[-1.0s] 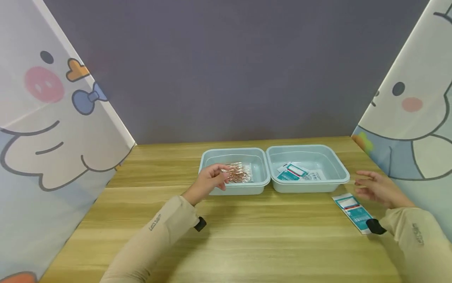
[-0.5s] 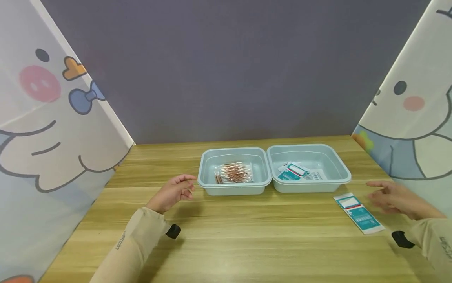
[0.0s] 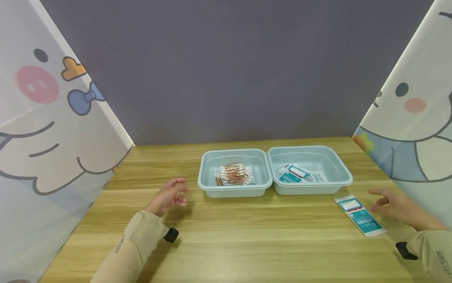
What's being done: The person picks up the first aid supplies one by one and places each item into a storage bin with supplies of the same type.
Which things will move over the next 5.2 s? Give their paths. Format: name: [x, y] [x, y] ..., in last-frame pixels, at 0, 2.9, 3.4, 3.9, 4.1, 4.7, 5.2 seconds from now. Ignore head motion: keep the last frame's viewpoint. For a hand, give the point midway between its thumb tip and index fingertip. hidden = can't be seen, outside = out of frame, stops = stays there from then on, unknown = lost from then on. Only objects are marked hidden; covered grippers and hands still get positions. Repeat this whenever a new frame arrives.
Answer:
teal and white bandage packet: [360, 216] [336, 213] [324, 211] [321, 208] [321, 204] [310, 187] [306, 163]
left hand: [183, 185] [201, 182] stops
right hand: [377, 202] [344, 215] [331, 215] [328, 214] [328, 210] [316, 192] [311, 166]

